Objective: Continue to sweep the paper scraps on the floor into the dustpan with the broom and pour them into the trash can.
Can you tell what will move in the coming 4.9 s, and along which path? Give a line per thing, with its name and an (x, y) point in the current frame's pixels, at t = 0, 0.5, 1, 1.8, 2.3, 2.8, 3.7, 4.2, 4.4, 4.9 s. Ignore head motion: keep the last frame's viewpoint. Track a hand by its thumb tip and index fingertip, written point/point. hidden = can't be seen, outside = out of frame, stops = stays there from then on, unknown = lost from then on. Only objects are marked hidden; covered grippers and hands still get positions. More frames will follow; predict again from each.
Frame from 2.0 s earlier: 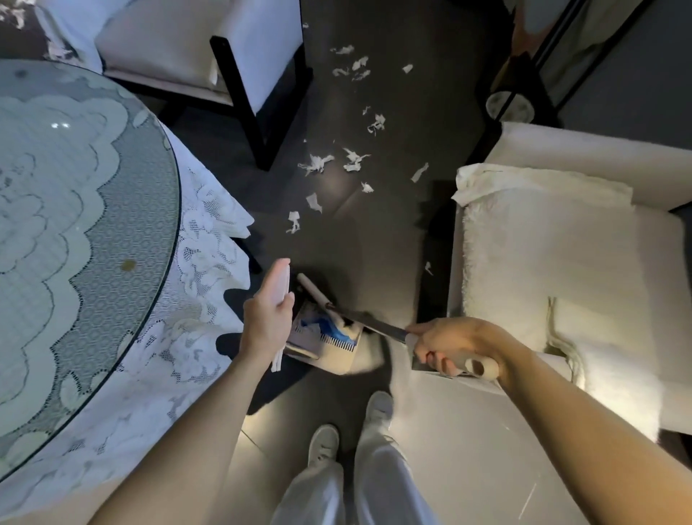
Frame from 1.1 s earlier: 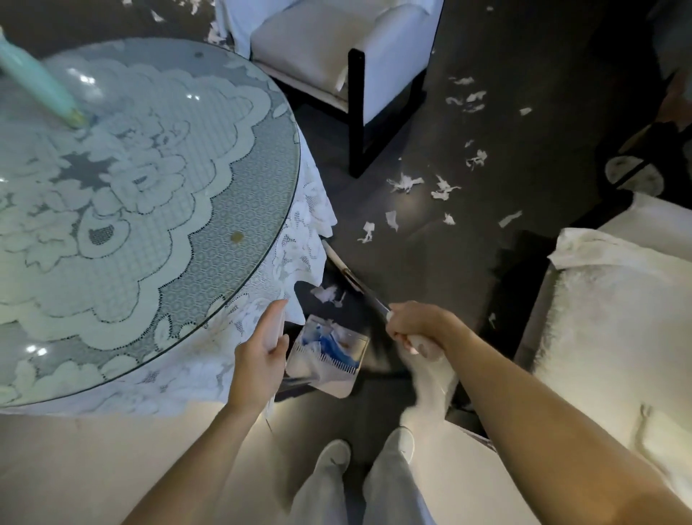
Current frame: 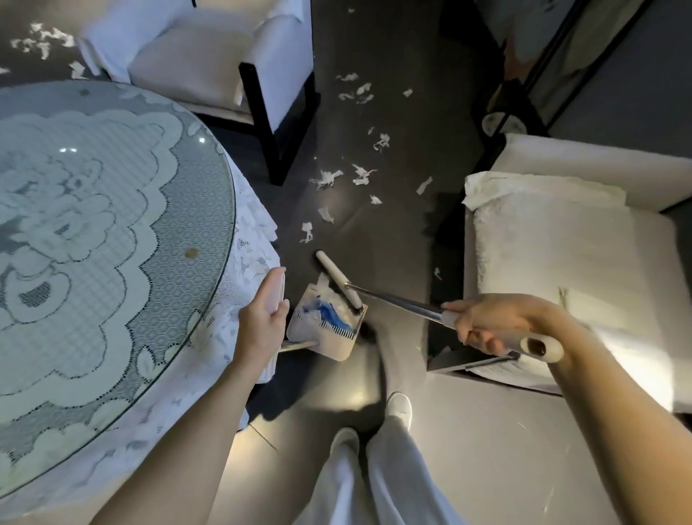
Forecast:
broom with white grip: (405, 305) (475, 267) (443, 283) (447, 313) (434, 309) (434, 309) (444, 386) (402, 398) (407, 377) (399, 241)
beige long-handled dustpan: (324, 325) (382, 292) (372, 276) (373, 289) (362, 293) (348, 295) (356, 399) (353, 393) (347, 376) (337, 292)
blue wrapper: (330, 315) (388, 283) (377, 272) (379, 282) (369, 287) (354, 289) (360, 389) (363, 386) (352, 369) (340, 283)
white paper scrap: (323, 283) (355, 274) stops
left hand: (280, 304)/(282, 269) (347, 262)/(356, 229) (349, 245)/(361, 217) (379, 249)/(401, 228) (364, 250)/(385, 228) (342, 257)/(360, 230) (332, 355)/(345, 320) (343, 339)/(356, 307) (323, 332)/(333, 301) (307, 263)/(308, 230)
right hand: (459, 338)/(436, 314) (500, 299)/(488, 291) (450, 315)/(451, 302) (442, 350)/(446, 337) (436, 332)/(431, 323) (441, 340)/(440, 331) (472, 448)/(465, 429) (426, 454)/(414, 445) (443, 435)/(429, 424) (422, 274)/(419, 268)

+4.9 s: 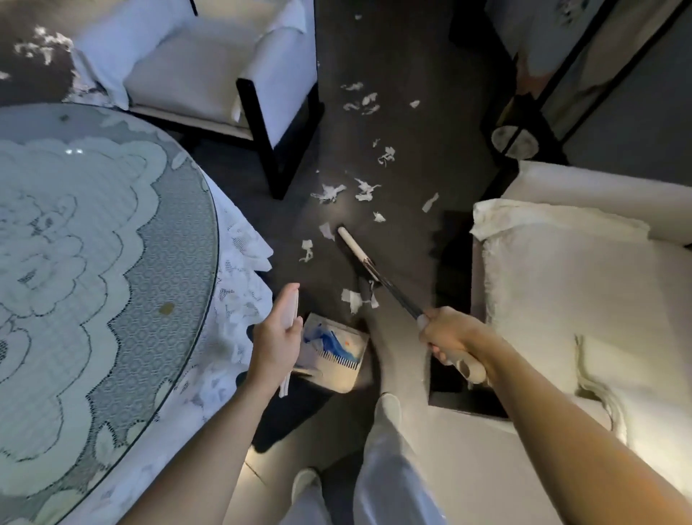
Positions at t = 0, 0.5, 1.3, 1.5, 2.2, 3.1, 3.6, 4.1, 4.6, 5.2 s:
broom with white grip: (400, 298) (393, 276) (346, 169) (340, 172) (405, 52) outside outside outside outside outside
beige long-handled dustpan: (329, 354) (354, 294) (307, 209) (310, 197) (369, 64) outside outside outside outside outside
blue wrapper: (332, 343) (360, 277) (309, 184) (308, 169) (374, 27) outside outside outside outside outside
white paper scrap: (307, 250) (307, 250) (307, 250) (306, 171) hidden hidden hidden hidden hidden hidden
left hand: (296, 319)/(298, 282) (309, 261)/(309, 229) (269, 186)/(266, 160) (266, 174)/(263, 147) (333, 43)/(332, 14) outside outside outside outside outside
right hand: (425, 336)/(421, 331) (431, 307)/(418, 302) (373, 193)/(366, 196) (367, 191)/(360, 197) (428, 71)/(422, 76) outside outside outside outside outside

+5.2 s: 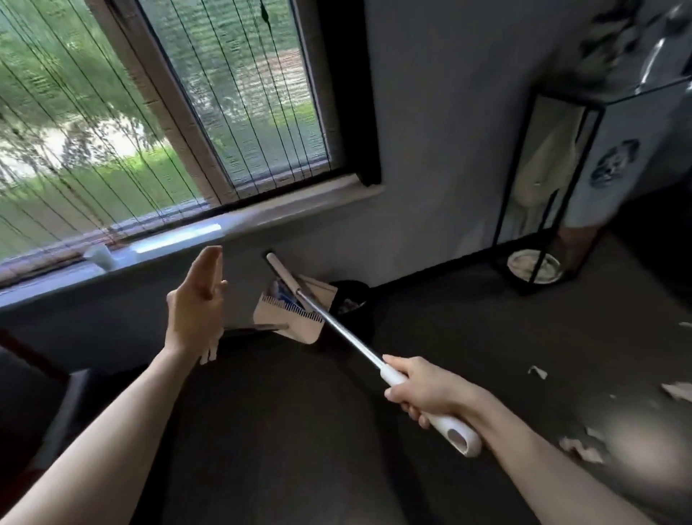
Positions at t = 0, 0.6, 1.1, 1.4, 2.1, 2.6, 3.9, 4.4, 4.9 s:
broom with white grip: (351, 338) (304, 321) (307, 340) (311, 339) (334, 351) (318, 343) (428, 352) (552, 357) outside
beige long-handled dustpan: (293, 310) (249, 258) (225, 272) (240, 279) (283, 286) (265, 267) (330, 332) (492, 412) (642, 328)
blue wrapper: (288, 297) (260, 283) (239, 272) (253, 279) (294, 306) (285, 308) hidden hidden hidden
left hand: (221, 287)/(212, 248) (252, 292)/(272, 266) (255, 314)/(264, 278) (268, 334)/(279, 309) (293, 392)/(307, 361) (272, 373)/(289, 341) (345, 282)/(353, 229) (503, 318)/(523, 284) (686, 288)/outside
right hand: (387, 394)/(379, 349) (313, 367)/(327, 336) (309, 396)/(331, 361) (306, 406)/(334, 371) (322, 420)/(352, 386) (309, 406)/(337, 374) (413, 422)/(443, 390) (538, 414)/(567, 391) outside

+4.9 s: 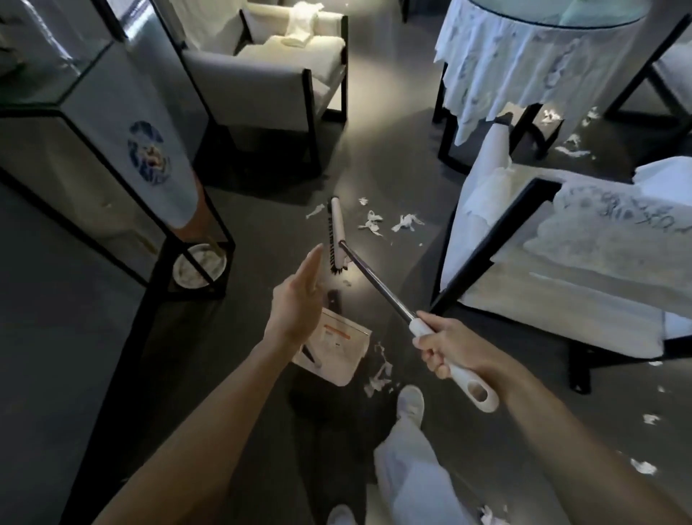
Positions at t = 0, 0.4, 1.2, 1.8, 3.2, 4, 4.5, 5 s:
broom with white grip: (387, 292) (394, 188) (316, 208) (329, 203) (408, 155) (369, 141) (406, 160) (374, 145)
beige long-handled dustpan: (333, 349) (336, 221) (275, 183) (268, 186) (350, 127) (337, 119) (351, 133) (346, 134)
left hand: (317, 284)/(315, 242) (310, 187)/(305, 156) (267, 156)/(275, 136) (270, 157)/(282, 142) (331, 104)/(337, 86) (326, 105)/(335, 88) (354, 112)/(365, 99) (341, 114)/(351, 100)
right hand: (413, 345)/(412, 310) (413, 216)/(413, 203) (318, 230)/(329, 223) (331, 225)/(344, 217) (405, 168)/(414, 169) (370, 154)/(380, 154) (399, 175)/(413, 174) (378, 157)/(385, 157)

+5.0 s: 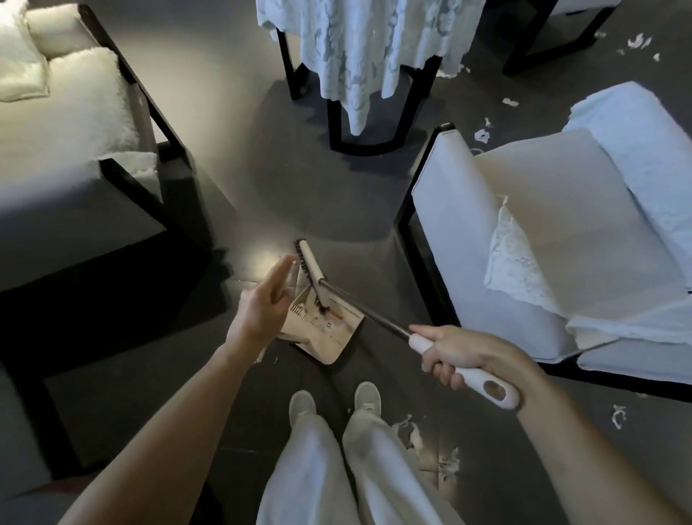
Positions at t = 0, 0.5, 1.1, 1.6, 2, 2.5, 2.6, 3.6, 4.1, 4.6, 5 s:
broom with white grip: (378, 318) (312, 274) (300, 386) (225, 456) (219, 477) outside outside outside outside outside outside
beige long-handled dustpan: (322, 327) (268, 372) (224, 442) outside outside outside outside outside outside outside outside
white paper strip: (245, 317) (245, 317) (245, 317) (245, 317) (223, 368) outside outside outside hidden hidden hidden
left hand: (286, 292)/(285, 256) (212, 376)/(187, 338) (161, 430)/(132, 395) outside outside outside outside outside outside outside outside
right hand: (422, 364)/(404, 325) (349, 303)/(330, 278) (353, 407)/(325, 368) (267, 489)/(254, 451) (259, 515)/(247, 467) outside outside outside outside outside outside

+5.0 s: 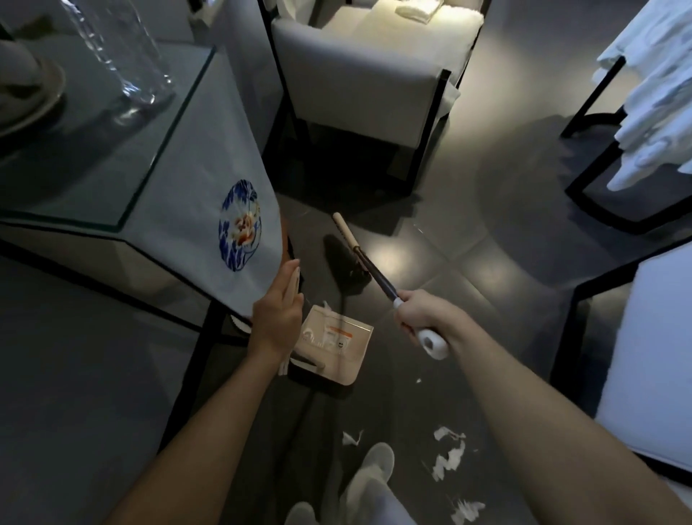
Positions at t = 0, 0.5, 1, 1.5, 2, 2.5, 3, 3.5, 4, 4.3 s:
broom with white grip: (381, 279) (381, 350) (420, 434) (426, 498) outside outside outside outside outside outside
beige long-handled dustpan: (333, 345) (326, 341) (322, 388) (347, 424) (327, 491) outside outside outside outside outside
left hand: (295, 290)/(292, 260) (304, 277)/(305, 245) (312, 333)/(330, 298) (367, 347)/(392, 330) (324, 413)/(351, 383) outside outside outside outside outside
right hand: (404, 322)/(388, 296) (421, 399)/(403, 360) outside/(453, 461) outside/(436, 517) outside outside outside outside outside outside

